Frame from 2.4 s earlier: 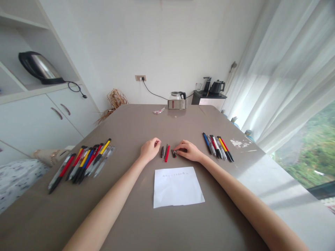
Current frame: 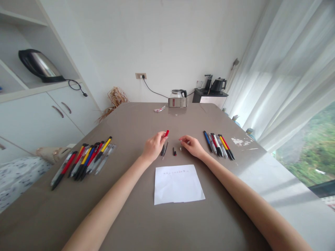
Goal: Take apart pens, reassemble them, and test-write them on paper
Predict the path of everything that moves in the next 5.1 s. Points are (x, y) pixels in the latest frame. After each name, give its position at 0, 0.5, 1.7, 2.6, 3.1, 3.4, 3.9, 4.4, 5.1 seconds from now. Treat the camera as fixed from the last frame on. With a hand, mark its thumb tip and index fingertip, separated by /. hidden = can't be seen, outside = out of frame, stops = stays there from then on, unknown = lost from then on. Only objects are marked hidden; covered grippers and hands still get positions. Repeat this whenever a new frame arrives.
red pen barrel: (165, 135) (166, 140) (170, 140) (167, 143) (176, 141) (176, 140) (168, 138) (167, 138) (170, 140)
small white pen clicker piece: (181, 149) (181, 149) (181, 149) (181, 149) (181, 149) (181, 149) (181, 149) (180, 149) (176, 138)
left hand: (166, 139)/(166, 134) (166, 142)/(168, 139) (167, 144)/(169, 140) (165, 143)/(169, 140) (169, 149)/(178, 146) (171, 150)/(177, 145) (166, 142)/(168, 137) (166, 142)/(166, 137) (168, 144)/(168, 142)
right hand: (183, 143)/(180, 141) (183, 143)/(181, 141) (179, 138)/(174, 136) (184, 134)/(179, 130) (184, 134)/(183, 132) (183, 135)/(181, 133) (182, 136)/(177, 129) (181, 150)/(180, 150) (179, 138)/(177, 138)

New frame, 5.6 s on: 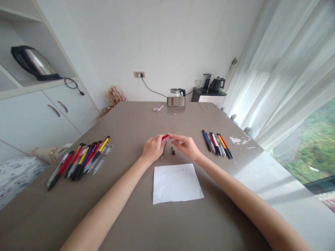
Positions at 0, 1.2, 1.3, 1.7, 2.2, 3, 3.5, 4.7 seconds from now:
red pen barrel: (165, 137) (162, 136) (163, 137) (166, 137) (168, 138) (157, 134) (159, 135) hidden
thin ink refill: (164, 150) (166, 149) (172, 140) (179, 134) (176, 131) (162, 131) (164, 130) (166, 134)
left hand: (164, 141)/(164, 138) (163, 140)/(163, 137) (164, 140)/(163, 139) (165, 141)/(167, 135) (166, 143)/(169, 136) (158, 137)/(158, 133) (160, 139)/(161, 134) (161, 140)/(164, 136)
right hand: (175, 143)/(168, 135) (176, 141)/(175, 142) (181, 138)/(179, 138) (185, 134)/(183, 132) (183, 133)/(180, 128) (162, 149)/(164, 148) (165, 149)/(164, 149) (177, 130)/(176, 128)

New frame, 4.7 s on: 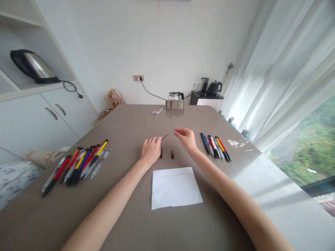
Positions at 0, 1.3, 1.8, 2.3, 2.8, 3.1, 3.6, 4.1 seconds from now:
black pen grip section: (161, 153) (161, 153) (161, 154) (165, 150) (179, 129) (176, 130) (166, 135) (166, 138)
right hand: (176, 133)/(175, 131) (170, 137)/(172, 133) (161, 152)/(161, 147) (166, 145)/(167, 143) (186, 126)/(185, 125) (183, 128)/(182, 126) (173, 134)/(171, 132) (172, 134)/(171, 136)

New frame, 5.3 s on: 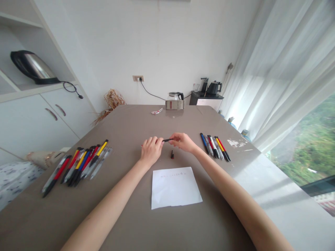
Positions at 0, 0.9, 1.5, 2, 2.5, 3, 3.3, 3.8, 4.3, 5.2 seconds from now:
red pen barrel: hidden hidden hidden hidden (162, 143) (160, 140) (158, 138) (156, 135) (153, 130) (163, 140)
black pen grip section: (167, 140) (166, 142) (167, 142) (167, 141) (167, 142) (168, 140) (169, 141) (169, 136) (164, 139) (144, 142)
black pen cap with clip: (172, 154) (172, 154) (172, 154) (172, 154) (172, 154) (172, 154) (172, 154) (172, 154) (172, 154) (173, 143)
left hand: (164, 144)/(163, 141) (164, 145)/(163, 142) (163, 145)/(163, 144) (164, 145)/(164, 142) (164, 145)/(164, 142) (163, 145)/(164, 142) (161, 146)/(168, 137) (163, 144)/(165, 134) (159, 138)/(158, 135) (163, 143)/(162, 140)

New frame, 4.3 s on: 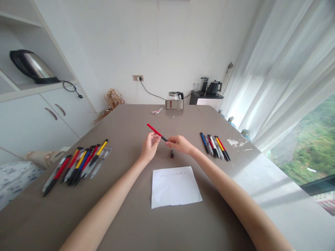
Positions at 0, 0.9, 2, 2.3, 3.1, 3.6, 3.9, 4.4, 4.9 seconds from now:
red pen barrel: (153, 130) (163, 139) stops
black pen grip section: (164, 139) (144, 141) (144, 141) (144, 141) (144, 144) (143, 145) stops
black pen cap with clip: (172, 154) (173, 143) (172, 141) (173, 139) (174, 138) (174, 138) (174, 139) stops
left hand: (159, 138)/(158, 134) (163, 143)/(162, 139) (165, 144)/(164, 141) (164, 143)/(165, 139) (163, 143)/(165, 140) (163, 143)/(165, 141) (164, 144)/(164, 141) stops
right hand: (167, 144)/(170, 148) (174, 145)/(172, 146) (173, 143)/(166, 139) (174, 143)/(168, 136) (172, 137)/(172, 134) (172, 138)/(174, 139) stops

